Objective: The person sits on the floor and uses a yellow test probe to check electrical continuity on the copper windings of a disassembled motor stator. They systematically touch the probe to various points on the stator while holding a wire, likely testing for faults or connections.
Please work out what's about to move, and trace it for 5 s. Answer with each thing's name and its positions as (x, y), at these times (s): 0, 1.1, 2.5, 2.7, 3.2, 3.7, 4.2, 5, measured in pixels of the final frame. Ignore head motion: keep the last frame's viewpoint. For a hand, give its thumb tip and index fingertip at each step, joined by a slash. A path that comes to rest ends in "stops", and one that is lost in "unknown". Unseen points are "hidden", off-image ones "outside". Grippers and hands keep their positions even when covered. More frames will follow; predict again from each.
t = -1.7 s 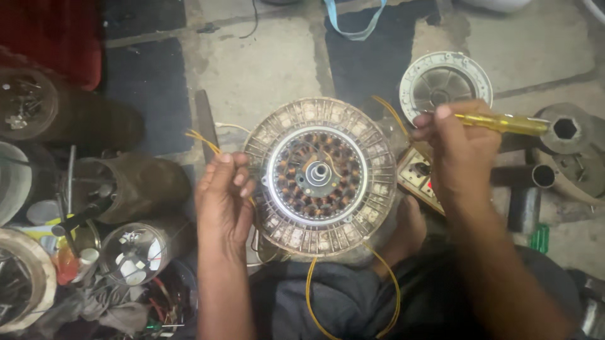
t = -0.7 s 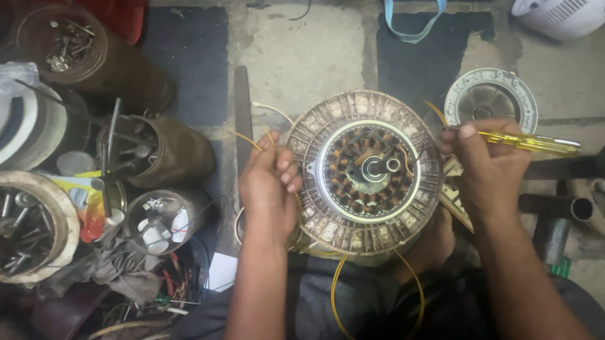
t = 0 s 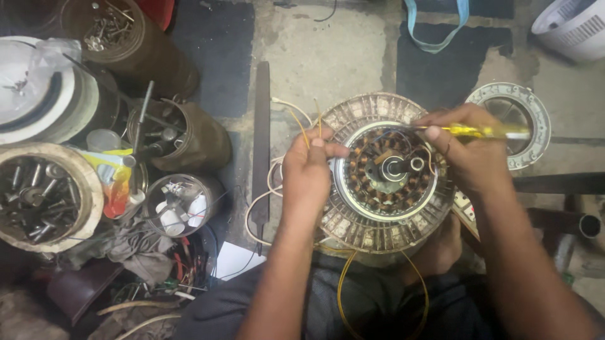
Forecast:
yellow tester screwdriver: (475, 131) (423, 112) (423, 107) stops
yellow test wire leads: (343, 274) (349, 265) (347, 259) (347, 259) (348, 259) stops
left hand: (317, 138)/(329, 129) (329, 142)/(340, 136) stops
right hand: (430, 131)/(436, 125) (381, 137)/(386, 131) (379, 136)/(382, 131) stops

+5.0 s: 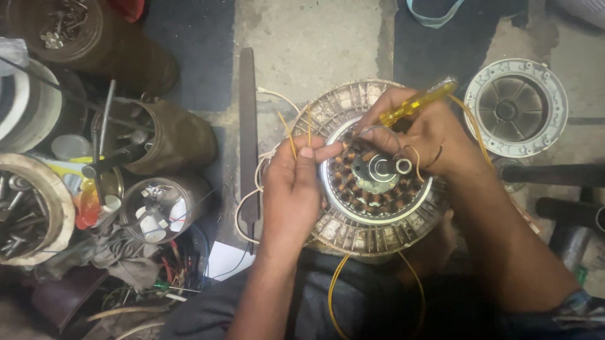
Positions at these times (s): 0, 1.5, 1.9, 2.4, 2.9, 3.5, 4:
yellow tester screwdriver: (412, 105) (415, 212) (404, 201) (403, 204) (405, 198) (410, 220) (497, 221)
yellow test wire leads: (335, 278) (331, 296) (339, 293) (336, 292) (336, 289) (336, 293) (342, 282)
left hand: (307, 148)/(320, 143) (266, 157)/(262, 149) (313, 157)/(306, 154) (311, 152)/(303, 152) (312, 153)/(304, 153) (312, 151)/(304, 151) (312, 149)/(305, 146)
right hand: (364, 135)/(367, 128) (390, 215)/(385, 216) (381, 209)/(377, 213) (382, 214)/(377, 216) (382, 208)/(378, 212) (388, 226)/(383, 219) (464, 225)/(464, 207)

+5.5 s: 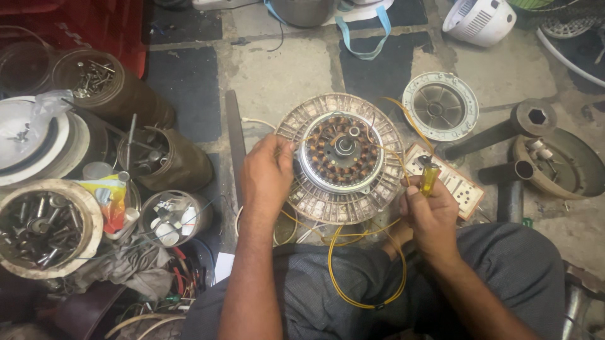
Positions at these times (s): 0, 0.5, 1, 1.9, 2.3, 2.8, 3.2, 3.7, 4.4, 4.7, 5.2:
yellow tester screwdriver: (428, 178) (427, 178) (427, 178) (426, 178) (427, 180) (340, 208) (400, 174) (359, 190) (352, 177) stops
yellow test wire leads: (331, 247) (330, 247) (331, 248) (330, 248) (330, 250) (326, 260) (329, 260) (322, 253) stops
left hand: (289, 145)/(284, 146) (290, 144)/(285, 145) (291, 143)/(285, 144) (291, 143)/(286, 145) (291, 145)/(285, 146) (282, 193)/(289, 193) (275, 171)/(285, 169) (291, 166)/(295, 166) stops
right hand: (413, 190)/(406, 185) (412, 189)/(405, 185) (412, 189)/(406, 185) (412, 190)/(406, 185) (412, 190)/(407, 186) (319, 212)/(324, 207) (370, 175)/(354, 179) (337, 181)/(341, 167) (327, 168)/(329, 158) (328, 168)/(329, 162) (327, 171)/(330, 166)

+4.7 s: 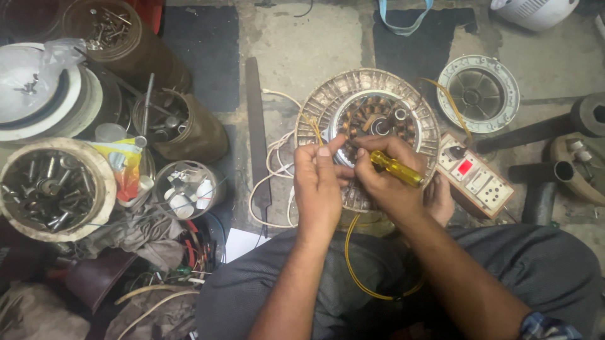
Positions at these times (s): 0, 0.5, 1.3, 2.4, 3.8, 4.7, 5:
yellow tester screwdriver: (389, 165) (393, 166) (396, 166) (394, 165) (404, 170) (402, 172) (408, 170)
right hand: (363, 151)/(365, 144) (362, 154)/(364, 148) (364, 154)/(366, 147) (364, 154)/(364, 145) (364, 164)/(368, 159) (365, 164)/(368, 158) (371, 164)/(373, 158)

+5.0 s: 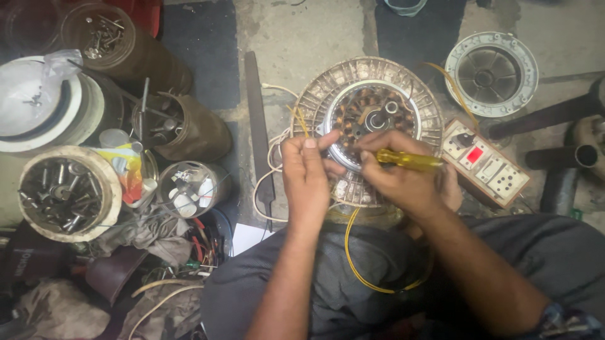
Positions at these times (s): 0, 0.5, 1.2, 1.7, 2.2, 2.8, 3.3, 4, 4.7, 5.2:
yellow tester screwdriver: (405, 160) (362, 234) (500, 132) (514, 135) (501, 129) (501, 128) (502, 127) (504, 128) (502, 128) (512, 134)
yellow test wire leads: (347, 232) (345, 245) (369, 219) (372, 213) (371, 214) (373, 215) (374, 215) (374, 214) (373, 215) (374, 219)
left hand: (309, 142)/(315, 143) (328, 179)/(335, 181) (292, 127)/(287, 126) (302, 134)/(297, 132) (307, 136)/(303, 135) (309, 137)/(304, 136) (308, 136)/(303, 136) (313, 144)/(308, 144) (313, 144)/(306, 145) (308, 146)/(303, 144)
right hand: (366, 154)/(368, 148) (339, 204)/(343, 197) (471, 116)/(465, 115) (476, 125)/(467, 134) (470, 126)/(464, 127) (469, 124)/(463, 127) (469, 124)/(462, 129) (469, 124)/(464, 128) (469, 125)/(465, 128) (478, 128)/(471, 134)

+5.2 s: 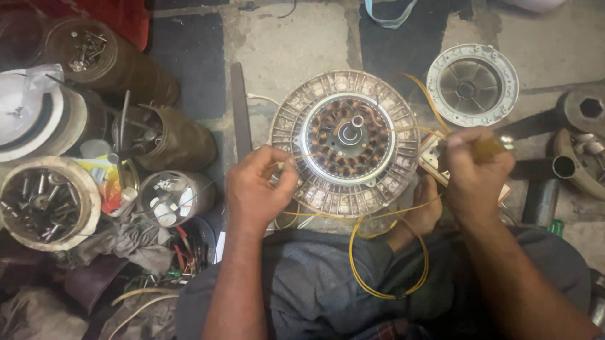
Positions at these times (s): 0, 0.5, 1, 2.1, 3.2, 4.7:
yellow tester screwdriver: (490, 147) (339, 250) (378, 225) (400, 175) (399, 174) (384, 177)
yellow test wire leads: (354, 231) (307, 210) (342, 245) (333, 243) stops
left hand: (289, 160)/(285, 158) (293, 223)/(303, 222) (277, 181)/(292, 181) (315, 147)/(294, 144) stops
right hand: (457, 141)/(451, 147) (321, 234)/(331, 230) (344, 199)/(345, 195) (354, 179)/(364, 176) (354, 178)/(364, 175) (340, 176)/(350, 175)

